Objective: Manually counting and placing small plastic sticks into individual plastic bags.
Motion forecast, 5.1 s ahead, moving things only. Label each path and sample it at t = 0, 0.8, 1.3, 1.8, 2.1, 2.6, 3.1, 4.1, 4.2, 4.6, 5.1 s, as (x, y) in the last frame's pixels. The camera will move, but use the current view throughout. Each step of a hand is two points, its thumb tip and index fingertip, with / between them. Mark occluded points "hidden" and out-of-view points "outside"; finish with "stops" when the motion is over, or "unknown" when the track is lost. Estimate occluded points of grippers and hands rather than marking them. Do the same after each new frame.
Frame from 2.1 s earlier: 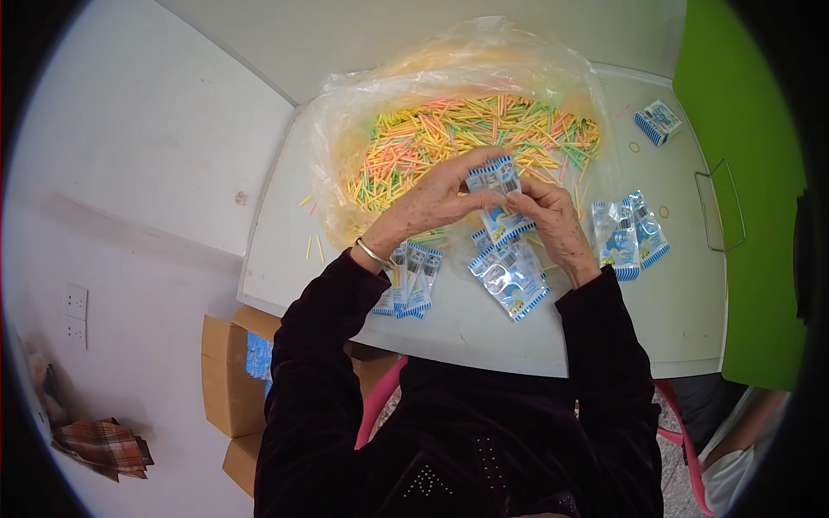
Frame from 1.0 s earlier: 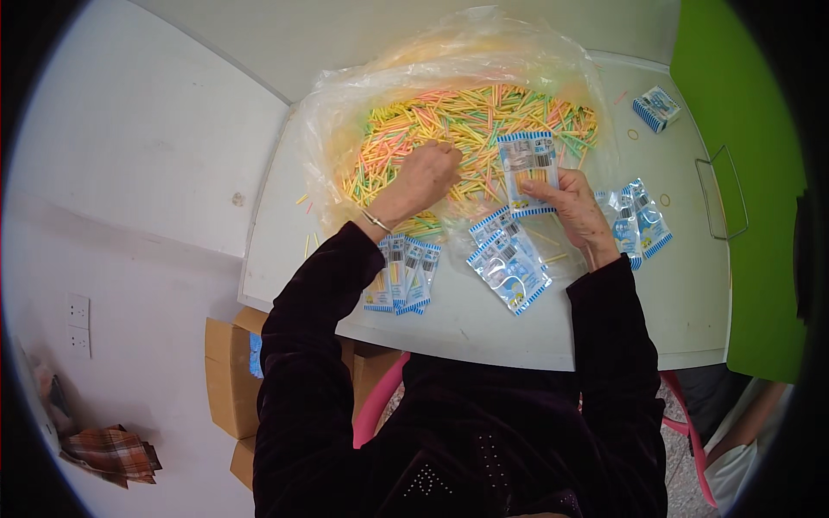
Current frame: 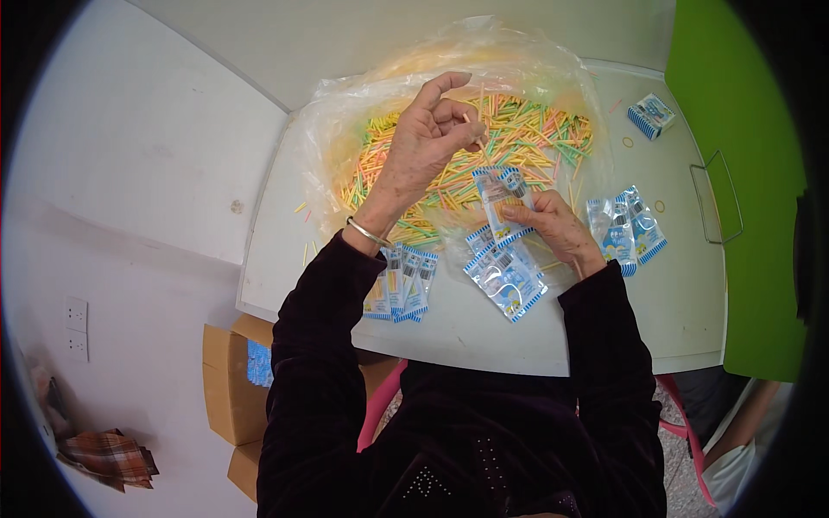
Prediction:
blue and clear plastic packet: (504, 205) (505, 210) (508, 212) (486, 225) (377, 271) (370, 260) stops
blue and clear plastic packet: (506, 280) (506, 280) (506, 280) (506, 280) (506, 280) (516, 267) (518, 248) (510, 233) stops
single small plastic stick: (475, 135) (494, 160) hidden hidden hidden hidden hidden hidden hidden hidden hidden
left hand: (482, 128)/(474, 87) (497, 168)/(496, 144) (503, 189)/(514, 165) (486, 205)/(493, 178) (381, 254)/(388, 239) (454, 238)/(457, 210) (504, 235)/(504, 184) (501, 213)/(502, 209) (501, 212)/(502, 208) (509, 206)/(504, 207) (502, 197)/(504, 199)
right hand: (505, 212)/(497, 216) (505, 217)/(493, 218) (508, 212)/(495, 211) (484, 237)/(479, 236) (503, 265)/(519, 246) (518, 256)/(525, 238) (526, 231)/(527, 218) (518, 228)/(527, 233) (518, 228)/(531, 236) (524, 223)/(542, 234) (521, 225)/(538, 238)

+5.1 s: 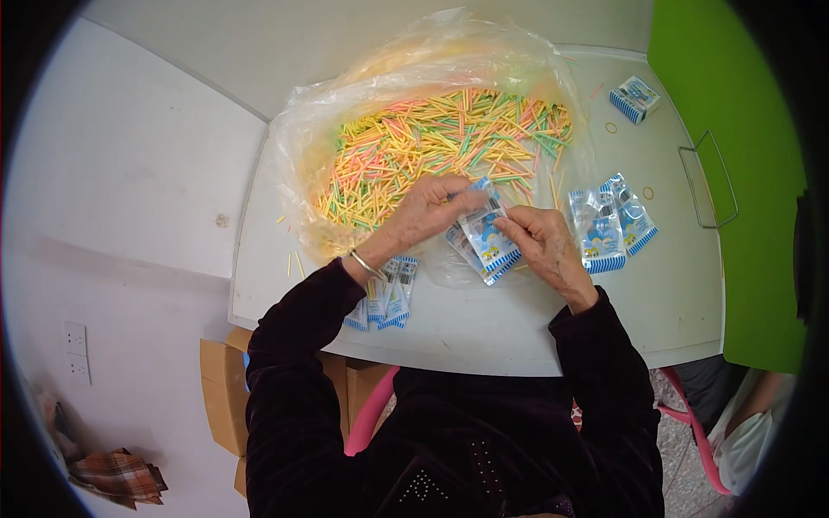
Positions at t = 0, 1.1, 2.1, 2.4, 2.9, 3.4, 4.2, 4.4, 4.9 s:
blue and clear plastic packet: (488, 227) (473, 245) (507, 170) (505, 149) (500, 143) (484, 168) (488, 209) (489, 213) (493, 217)
bunch of colored plastic sticks: hidden hidden (432, 131) (467, 142) (461, 153) (414, 118) (446, 154) (449, 159) (444, 173)
left hand: (478, 195)/(481, 197) (503, 146)/(494, 120) (436, 117)/(449, 125) (462, 122)/(478, 127) (478, 140)/(477, 140) (401, 98)/(427, 101) (442, 126)/(482, 145) (452, 136)/(491, 153) (448, 160)/(469, 166)
right hand: (500, 223)/(519, 235) (483, 252)/(502, 257) (507, 179)/(492, 185) (501, 148)/(487, 143) (501, 143)/(487, 141) (496, 171)/(490, 176) (501, 213)/(504, 225) (501, 217)/(499, 226) (503, 221)/(496, 226)

